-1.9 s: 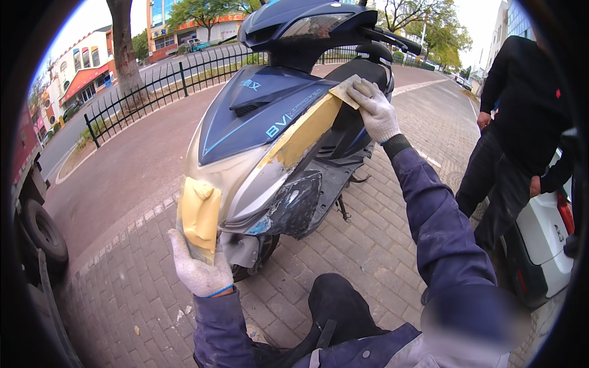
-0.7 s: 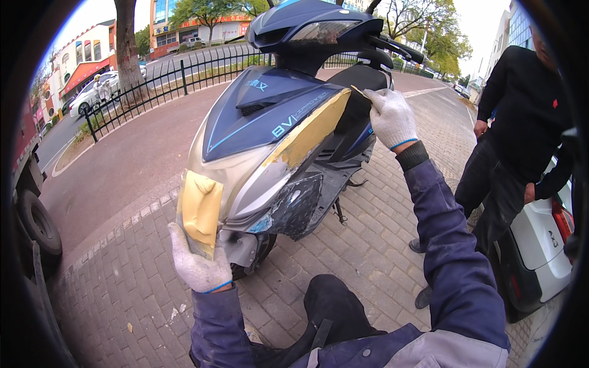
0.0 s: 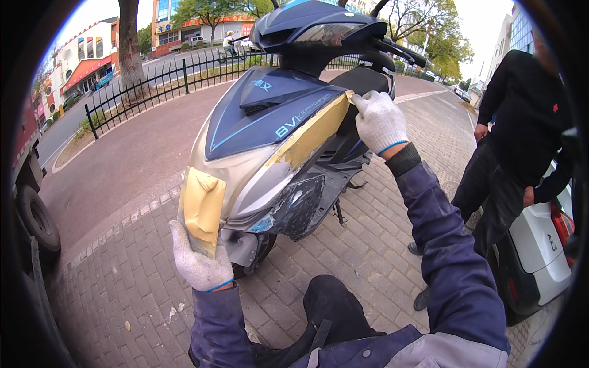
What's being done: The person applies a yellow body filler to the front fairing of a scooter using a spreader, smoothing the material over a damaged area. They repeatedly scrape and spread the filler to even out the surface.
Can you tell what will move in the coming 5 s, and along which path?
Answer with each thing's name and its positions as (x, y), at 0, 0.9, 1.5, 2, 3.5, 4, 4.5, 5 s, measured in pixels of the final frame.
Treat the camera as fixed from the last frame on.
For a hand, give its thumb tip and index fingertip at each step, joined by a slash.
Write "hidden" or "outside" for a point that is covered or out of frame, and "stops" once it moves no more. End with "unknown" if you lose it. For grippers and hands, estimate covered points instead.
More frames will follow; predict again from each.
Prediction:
wide scraper loaded with yellow filler: (202, 209) (201, 210) (200, 211) (202, 211) (251, 204) (221, 206) stops
small filler spreader: (352, 98) (356, 98) (352, 101) (362, 100) (290, 205) (339, 155) (356, 98) (347, 107)
left hand: (170, 225)/(184, 206) (170, 226)/(184, 207) (168, 226)/(181, 208) (171, 225)/(183, 207) (210, 216)/(229, 198) (185, 220)/(201, 197) (187, 222)/(204, 198) (189, 222)/(204, 198)
right hand: (360, 111)/(355, 98) (365, 114)/(359, 99) (356, 117)/(353, 99) (365, 111)/(366, 98) (306, 222)/(295, 208) (353, 168)/(346, 154) (362, 110)/(362, 99) (347, 123)/(349, 106)

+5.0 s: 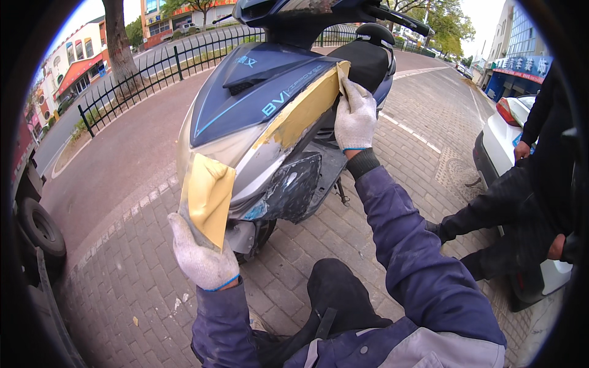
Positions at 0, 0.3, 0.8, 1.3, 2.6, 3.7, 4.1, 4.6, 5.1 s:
wide scraper loaded with yellow filler: (209, 199) (208, 198) (208, 196) (207, 195) (204, 197) (224, 200) (265, 209) (303, 205) (298, 183)
small filler spreader: (342, 80) (328, 95) (347, 71) (302, 113) (321, 91) (325, 161) (307, 213) (336, 207) (367, 232)
left hand: (174, 218)/(189, 190) (170, 216)/(187, 188) (168, 216)/(185, 189) (168, 215)/(186, 188) (166, 216)/(186, 188) (182, 213)/(207, 188) (226, 208)/(250, 191) (271, 201)/(292, 197) (259, 176)/(280, 177)
right hand: (344, 97)/(345, 78) (334, 113)/(332, 93) (349, 91)/(348, 71) (306, 136)/(304, 112) (322, 112)/(321, 88) (342, 164)/(336, 147) (309, 222)/(302, 203) (338, 223)/(338, 207) (372, 241)/(369, 228)

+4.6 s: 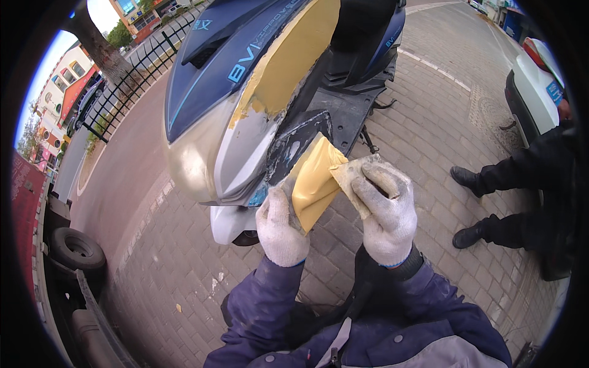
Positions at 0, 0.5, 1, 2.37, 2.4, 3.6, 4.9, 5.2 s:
wide scraper loaded with yellow filler: (313, 181) (301, 157) hidden hidden hidden hidden hidden hidden
small filler spreader: (354, 181) (398, 206) (331, 170) (274, 123) (285, 125) (301, 69) (299, 116) (321, 92)
left hand: (270, 186)/(299, 172) (243, 162)/(278, 152) unknown
right hand: (359, 200)/(357, 183) (404, 217)/(400, 200) (344, 167)/(335, 161) (280, 130)/(290, 126) (283, 133)/(292, 128) (294, 80)/(310, 85) (315, 93)/(310, 116) (336, 76)/(339, 91)

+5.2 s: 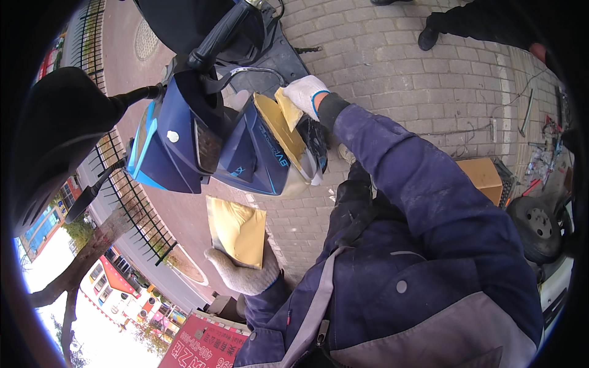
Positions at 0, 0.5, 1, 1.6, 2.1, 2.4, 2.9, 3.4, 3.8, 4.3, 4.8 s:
wide scraper loaded with yellow filler: (237, 231) (272, 191) (265, 190) (243, 208) (246, 206) (248, 207) (249, 208) (249, 207) (249, 200) (249, 208) (242, 220)
small filler spreader: (288, 108) (336, 137) (323, 197) (314, 134) (312, 145) (307, 141) (293, 122) (285, 102) (317, 143) (308, 140) (290, 150)
left hand: (200, 254)/(213, 219) (233, 209)/(253, 182) (226, 206)/(245, 175) (211, 224)/(226, 198) (214, 223)/(229, 198) (215, 225)/(231, 200) (217, 225)/(234, 201) (216, 224)/(234, 199) (214, 215)/(232, 190) (213, 224)/(231, 197) (211, 237)/(227, 211)
right hand: (284, 95)/(289, 92) (350, 140)/(342, 126) (338, 219)/(318, 208) (317, 128)/(311, 125) (311, 135)/(308, 136) (302, 132)/(302, 132) (286, 108)/(286, 113) (280, 82)/(284, 88) (316, 132)/(313, 132) (310, 142)/(309, 136) (297, 158)/(298, 147)

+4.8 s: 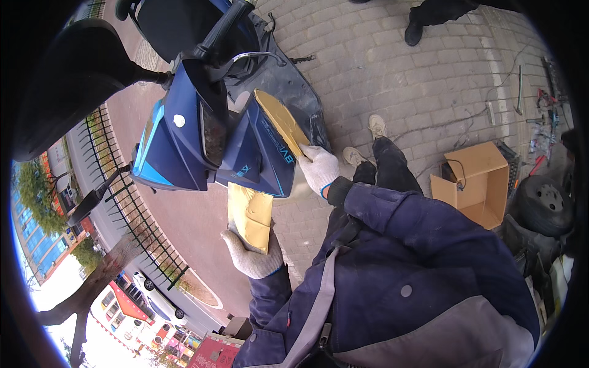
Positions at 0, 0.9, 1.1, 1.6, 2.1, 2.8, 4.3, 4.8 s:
wide scraper loaded with yellow filler: (250, 215) (245, 219) (244, 220) (243, 219) (243, 218) (259, 206) (283, 195) (285, 195)
small filler spreader: (294, 149) (294, 139) (304, 115) (281, 119) (289, 106) (274, 96) (296, 112) (286, 110)
left hand: (218, 235)/(234, 207) (216, 240)/(230, 209) (214, 241)/(228, 210) (213, 239)/(228, 209) (214, 238)/(228, 208) (223, 229)/(240, 198) (240, 219)/(260, 186) (242, 222)/(260, 188)
right hand: (302, 156)/(302, 146) (298, 142)/(298, 134) (306, 118)/(307, 114) (286, 123)/(288, 116) (293, 110)/(296, 108) (282, 98)/(283, 95) (304, 114)/(304, 115) (292, 110)/(292, 112)

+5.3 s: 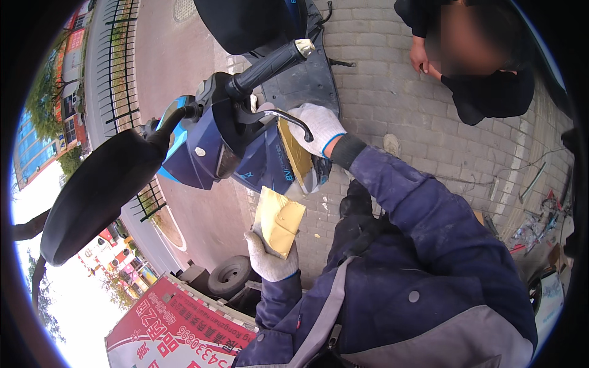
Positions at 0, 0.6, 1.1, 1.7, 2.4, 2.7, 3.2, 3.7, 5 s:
wide scraper loaded with yellow filler: (278, 221) (276, 222) (274, 227) (269, 227) (275, 241) (296, 238) (259, 249) (240, 261) (232, 245)
small filler spreader: (290, 121) (302, 125) (285, 102) (291, 114) (341, 202) (291, 257) (320, 210) (324, 135) (308, 126)
left hand: (241, 235)/(260, 208) (241, 236)/(260, 211) (241, 242)/(258, 217) (236, 241)/(253, 214) (244, 245)/(267, 228) (263, 238)/(284, 220) (235, 257)/(247, 238) (216, 266)/(230, 251) (211, 250)/(225, 235)
right hand: (294, 125)/(291, 120) (301, 120)/(302, 117) (284, 92)/(287, 87) (306, 123)/(301, 111) (352, 203)/(350, 190) (306, 272)/(298, 259) (337, 216)/(328, 204) (330, 135)/(332, 128) (312, 128)/(316, 118)

